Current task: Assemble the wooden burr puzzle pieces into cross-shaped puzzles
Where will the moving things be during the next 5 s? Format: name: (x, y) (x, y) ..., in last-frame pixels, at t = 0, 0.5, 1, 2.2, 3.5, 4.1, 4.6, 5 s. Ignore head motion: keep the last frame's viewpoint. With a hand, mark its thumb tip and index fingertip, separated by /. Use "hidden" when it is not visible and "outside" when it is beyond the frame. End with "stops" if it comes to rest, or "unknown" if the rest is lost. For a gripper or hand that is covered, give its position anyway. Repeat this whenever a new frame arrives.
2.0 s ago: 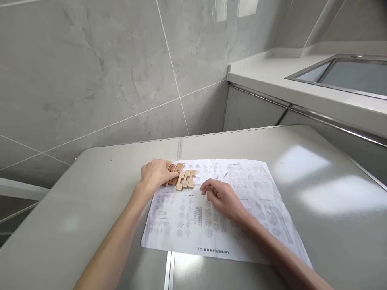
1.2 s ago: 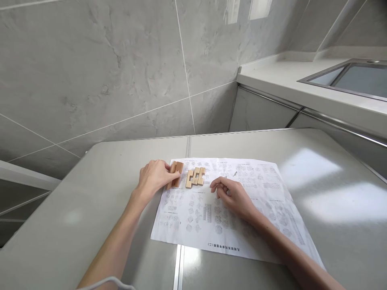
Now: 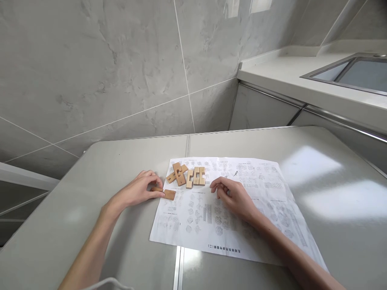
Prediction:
flat notched wooden slat with logo: hidden hidden hidden hidden (180, 187) (224, 184) (205, 180) (213, 180)
flat slotted wooden slat: (179, 174) (179, 174) (181, 176) (181, 177) (187, 175) (225, 167) (204, 166) (211, 173)
flat notched wooden slat: (174, 175) (174, 175) (183, 169) (183, 172) (192, 170) (219, 165) (197, 165) (218, 172)
left hand: (166, 194)/(161, 192) (169, 191)/(161, 193) (184, 174)/(175, 170) (188, 178)/(166, 182) (193, 177)/(191, 180) (230, 167)/(236, 170) (208, 166)/(208, 167) (223, 176)/(221, 178)
right hand: (219, 188)/(211, 191) (220, 188)/(212, 191) (220, 188)/(212, 191) (220, 189)/(212, 191) (221, 190)/(212, 190) (237, 164)/(228, 164) (232, 167)/(225, 166) (226, 172)/(222, 172)

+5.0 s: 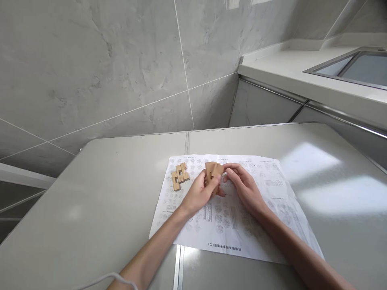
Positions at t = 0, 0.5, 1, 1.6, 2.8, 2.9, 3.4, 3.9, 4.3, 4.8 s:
flat notched wooden slat with logo: (213, 179) (223, 179) (223, 173) (222, 170) (217, 172) (218, 173) (217, 175) (218, 175) (218, 177) (213, 176)
flat slotted wooden slat: (211, 171) (212, 168) (208, 168) (203, 164) (205, 168) (205, 169) (206, 170) (207, 170) (209, 171) (215, 173)
flat notched wooden slat: (218, 170) (217, 167) (215, 167) (211, 160) (218, 162) (218, 163) (219, 165) (219, 165) (219, 165) (227, 166)
left hand: (223, 174)/(221, 176) (220, 169)/(222, 178) (214, 167)/(215, 175) (209, 166)/(214, 164) (215, 170)/(217, 171) (214, 171)/(217, 171) (213, 174)/(213, 164) (212, 175)/(210, 158) (212, 175)/(213, 159) (218, 179)/(221, 162)
right hand: (227, 170)/(222, 170) (230, 166)/(231, 178) (235, 163)/(235, 175) (233, 164)/(236, 175) (229, 169)/(233, 179) (227, 170)/(234, 180) (226, 172)/(235, 183) (222, 175)/(230, 185) (217, 177)/(227, 188) (216, 180)/(227, 188)

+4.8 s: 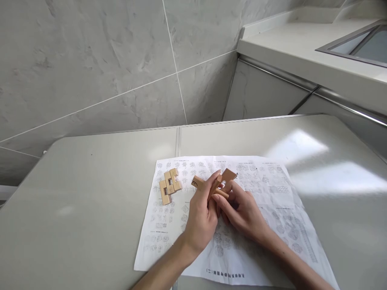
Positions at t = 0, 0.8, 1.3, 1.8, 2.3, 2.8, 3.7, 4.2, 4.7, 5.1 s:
flat notched wooden slat with logo: (210, 188) (209, 189) (209, 188) (210, 190) (216, 196) (215, 201) (212, 198) (215, 203) (218, 206) (218, 205)
flat slotted wooden slat: (213, 186) (214, 188) (214, 190) (213, 193) (226, 196) (219, 202) (226, 200) (222, 203) (225, 205) (227, 206)
flat notched wooden slat: (227, 176) (228, 178) (240, 180) (243, 180) (239, 186) (231, 198) (221, 206) (214, 213) (215, 218) (217, 218)
left hand: (217, 193)/(220, 172) (211, 198)/(220, 172) (213, 197)/(214, 169) (223, 198)/(222, 177) (219, 192)/(202, 167) (209, 188)/(211, 176) (208, 186)/(211, 180) (205, 185)/(213, 190) (241, 245)/(220, 190) (241, 225)/(222, 189)
right hand: (214, 194)/(227, 204) (231, 183)/(238, 187) (243, 174)/(241, 187) (250, 170)/(253, 190) (241, 175)/(232, 172) (233, 182)/(225, 182) (227, 187)/(219, 190) (221, 192)/(217, 192) stops

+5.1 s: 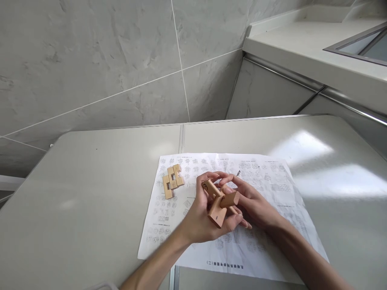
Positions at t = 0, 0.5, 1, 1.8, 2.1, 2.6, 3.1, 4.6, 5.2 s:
flat notched wooden slat with logo: (220, 199) (221, 199) (223, 200) (227, 196) (237, 180) (277, 166) stops
flat slotted wooden slat: (230, 200) (231, 199) (229, 197) (228, 195) (237, 179) (274, 166) (278, 166) stops
flat notched wooden slat: (219, 211) (220, 211) (218, 208) (222, 201) (231, 183) (275, 164) stops
light wooden block with two notches: (167, 187) (167, 187) (167, 187) (167, 187) (167, 187) (167, 187) (167, 187) (170, 179) (210, 211)
light wooden block with wide notch: (172, 178) (172, 178) (172, 178) (172, 178) (172, 178) (172, 178) (172, 178) (173, 177) (214, 208)
light notched wooden block: (178, 175) (178, 175) (178, 175) (178, 175) (178, 175) (178, 175) (178, 175) (177, 176) (219, 210)
left hand: (243, 218)/(225, 183) (242, 213)/(223, 184) (241, 207)/(223, 181) (247, 213)/(224, 177) (242, 208)/(217, 170) (235, 201)/(223, 181) (233, 201)/(227, 185) (185, 188)/(177, 167) (233, 233)/(225, 190)
right hand: (224, 187)/(219, 188) (225, 187)/(222, 189) (225, 187)/(222, 189) (228, 182)/(227, 185) (242, 170)/(240, 173) (284, 168)/(291, 167) (286, 173)/(297, 164) outside/(306, 282) (240, 241)/(233, 233)

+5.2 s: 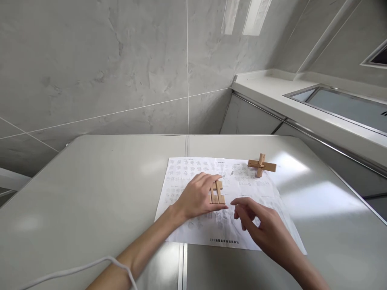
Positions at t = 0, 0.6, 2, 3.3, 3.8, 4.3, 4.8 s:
light wooden block with two notches: (213, 194) (219, 198) (207, 185) (208, 187) (200, 178) stops
light wooden block with wide notch: (216, 193) (225, 198) (222, 193) (219, 195) (214, 183) (217, 181) (219, 182)
light notched wooden block: (221, 193) (232, 196) (226, 167) stops
left hand: (231, 208)/(224, 179) (237, 216)/(225, 183) (215, 197)/(206, 176) (218, 200)/(208, 176) (208, 184)/(198, 169) stops
right hand: (237, 207)/(231, 208) (236, 209)/(235, 205) (226, 181)/(229, 176) (218, 202)/(223, 201) (223, 189)/(222, 184) (226, 187)/(225, 182) (226, 188)/(229, 189)

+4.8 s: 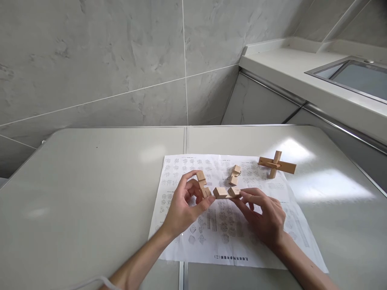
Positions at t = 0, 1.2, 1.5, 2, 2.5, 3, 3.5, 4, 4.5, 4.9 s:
light wooden block with two notches: (203, 184) (189, 176) (195, 179) (197, 182) (208, 190) (214, 195) (216, 199) (208, 190) stops
light wooden block with wide notch: (227, 193) (204, 178) (205, 176) (217, 170) (211, 187) (211, 191) (213, 191) (205, 184) stops
left hand: (215, 197)/(201, 173) (200, 182)/(186, 166) (206, 187)/(192, 170) (209, 192)/(194, 171) (218, 203)/(206, 176) (222, 208)/(215, 181) (226, 216)/(219, 184) (218, 204)/(207, 177) stops
right hand: (233, 197)/(239, 200) (226, 184)/(218, 179) (217, 174)/(203, 170) (227, 175)/(222, 171) (223, 181)/(217, 186) (222, 182)/(220, 191) (224, 180)/(219, 187) (233, 175)/(228, 177) (230, 178)/(243, 179) (230, 181)/(238, 186)

